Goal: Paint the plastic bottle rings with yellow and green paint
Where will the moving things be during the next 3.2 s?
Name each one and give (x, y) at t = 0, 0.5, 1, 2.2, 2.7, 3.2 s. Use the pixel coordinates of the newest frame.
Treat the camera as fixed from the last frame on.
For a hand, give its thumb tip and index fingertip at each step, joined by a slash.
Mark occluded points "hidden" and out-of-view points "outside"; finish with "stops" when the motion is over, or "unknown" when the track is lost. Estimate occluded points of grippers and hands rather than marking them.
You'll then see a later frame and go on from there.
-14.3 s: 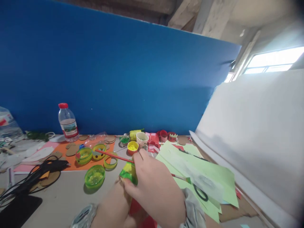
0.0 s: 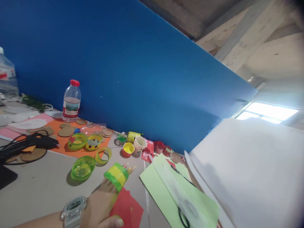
red paintbrush: hidden hidden (201, 156) (140, 146) (165, 145) (168, 188)
left hand: outside/(127, 173) (118, 218)/(130, 180) (121, 211)/(130, 178) (123, 214)/(132, 180) (122, 204)/(128, 174) (118, 215)/(128, 196)

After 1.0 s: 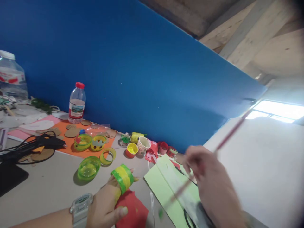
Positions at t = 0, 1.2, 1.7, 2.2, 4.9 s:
red paintbrush: (209, 158) (144, 147) (171, 146) (176, 190) (193, 159)
wide green and yellow striped plastic ring: (123, 178) (123, 179) (121, 176) (124, 180) (127, 184)
left hand: (128, 212)/(135, 179) (130, 215)/(137, 181) (128, 205)/(133, 175) (125, 216)/(134, 197) outside/(136, 200)
right hand: (191, 148)/(179, 156) (137, 146)/(137, 143) (171, 142)/(162, 143) (195, 179)/(181, 192) (206, 155)/(197, 160)

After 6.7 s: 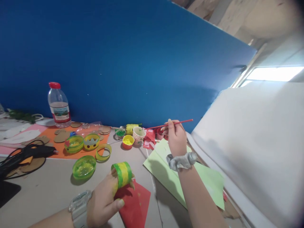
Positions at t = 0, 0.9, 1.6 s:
red paintbrush: (164, 125) (156, 128) (154, 128)
left hand: (123, 202)/(133, 180) (126, 194)/(132, 185) (126, 194)/(132, 183)
right hand: (170, 120)/(166, 125) (157, 126)/(156, 127) (155, 127)/(154, 128)

